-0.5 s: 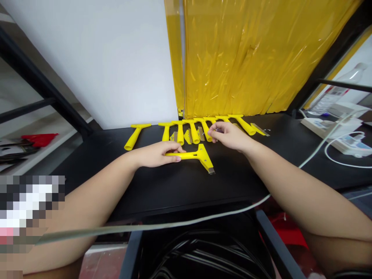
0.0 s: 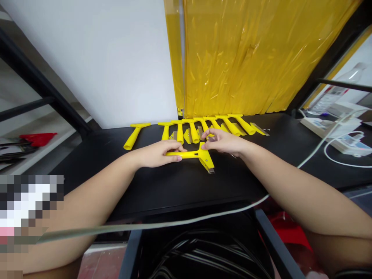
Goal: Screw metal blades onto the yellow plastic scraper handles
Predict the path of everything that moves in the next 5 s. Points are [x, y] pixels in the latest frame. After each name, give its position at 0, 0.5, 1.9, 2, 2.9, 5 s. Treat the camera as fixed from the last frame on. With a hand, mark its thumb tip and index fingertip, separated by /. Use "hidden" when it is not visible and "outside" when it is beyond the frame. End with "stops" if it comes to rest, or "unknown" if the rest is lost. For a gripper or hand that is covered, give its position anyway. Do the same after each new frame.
yellow plastic scraper handle: [191, 154] [190, 153] [181, 146] [182, 144] [184, 142] [171, 133]
left hand: [183, 159]/[184, 157] [182, 157]/[185, 153] [171, 150]/[173, 147] [173, 149]/[175, 144] [177, 149]/[177, 145] [167, 137]/[167, 134]
right hand: [201, 148]/[202, 140] [199, 148]/[202, 146] [201, 143]/[202, 142] [199, 140]/[201, 137] [200, 147]/[200, 146] unknown

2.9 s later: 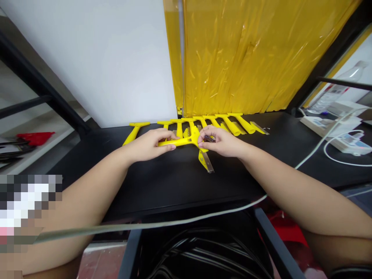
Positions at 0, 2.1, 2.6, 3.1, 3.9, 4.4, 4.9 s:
yellow plastic scraper handle: [184, 141] [171, 132] [174, 132] [184, 130] [231, 130] [230, 136] [229, 135]
metal blade with yellow clamp plate: [206, 161] [206, 161] [206, 161] [206, 161] [209, 163] [199, 161] [182, 160]
left hand: [176, 148]/[176, 144] [166, 136]/[166, 133] [167, 138]/[167, 136] [183, 136]/[184, 138] [205, 162]/[211, 155] [196, 166]/[204, 167] [179, 166]/[188, 165]

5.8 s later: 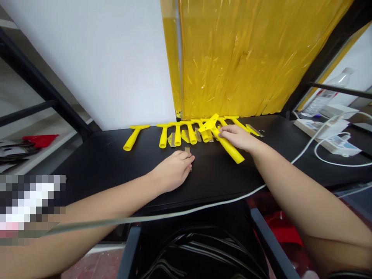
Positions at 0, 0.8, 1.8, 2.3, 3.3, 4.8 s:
yellow plastic scraper handle: [223, 141] [221, 142] [220, 142] [204, 139] [142, 135] [148, 136]
metal blade with yellow clamp plate: [188, 154] [153, 136] [157, 138] hidden [157, 139] [157, 139]
left hand: [191, 164]/[195, 158] [153, 143]/[157, 138] [152, 139]/[159, 135] [171, 139]/[174, 137] [147, 137]/[145, 134] [137, 132]/[138, 128]
right hand: [219, 135]/[220, 140] [218, 136]/[220, 141] [216, 137]/[219, 141] [203, 137]/[208, 139] [167, 148]/[161, 147] unknown

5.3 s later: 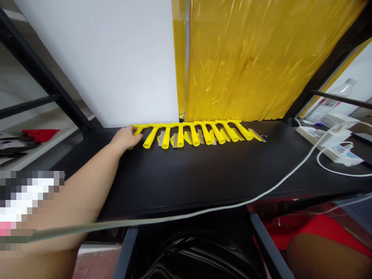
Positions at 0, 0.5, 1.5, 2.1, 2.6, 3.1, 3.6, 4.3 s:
yellow plastic scraper handle: [137, 132] [129, 122] [187, 161] [188, 162] stops
left hand: [141, 136]/[135, 130] [134, 127]/[126, 118] [173, 165]/[188, 160] [175, 166]/[190, 161] [181, 168]/[190, 163] stops

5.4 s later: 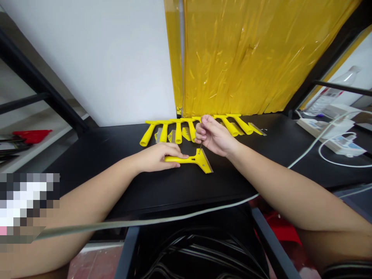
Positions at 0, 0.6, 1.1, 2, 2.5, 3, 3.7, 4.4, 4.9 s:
small dark red screwdriver: [202, 138] [202, 136] [202, 136] [206, 149] [206, 149] [205, 153] [204, 153] [209, 149] [208, 149]
right hand: [200, 116]/[203, 124] [201, 115]/[203, 125] [200, 117]/[199, 128] [202, 130]/[208, 138] [202, 135]/[207, 140] [204, 149]/[206, 146] [204, 142]/[203, 142] [204, 130]/[206, 144] [206, 131]/[206, 145]

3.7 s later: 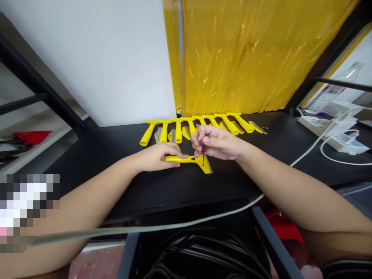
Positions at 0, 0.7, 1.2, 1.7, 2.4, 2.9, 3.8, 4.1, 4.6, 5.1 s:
small dark red screwdriver: [204, 152] [209, 148] [208, 148] [206, 148] [208, 147] [209, 147] [211, 149] [208, 152] [207, 149] [208, 147]
right hand: [204, 141]/[203, 141] [204, 129]/[206, 143] [206, 130]/[207, 144] [209, 135]/[207, 142] [206, 131]/[204, 147] [205, 131]/[199, 145] [207, 135]/[206, 153] [209, 135]/[212, 145] [207, 135]/[207, 143] [207, 130]/[205, 147]

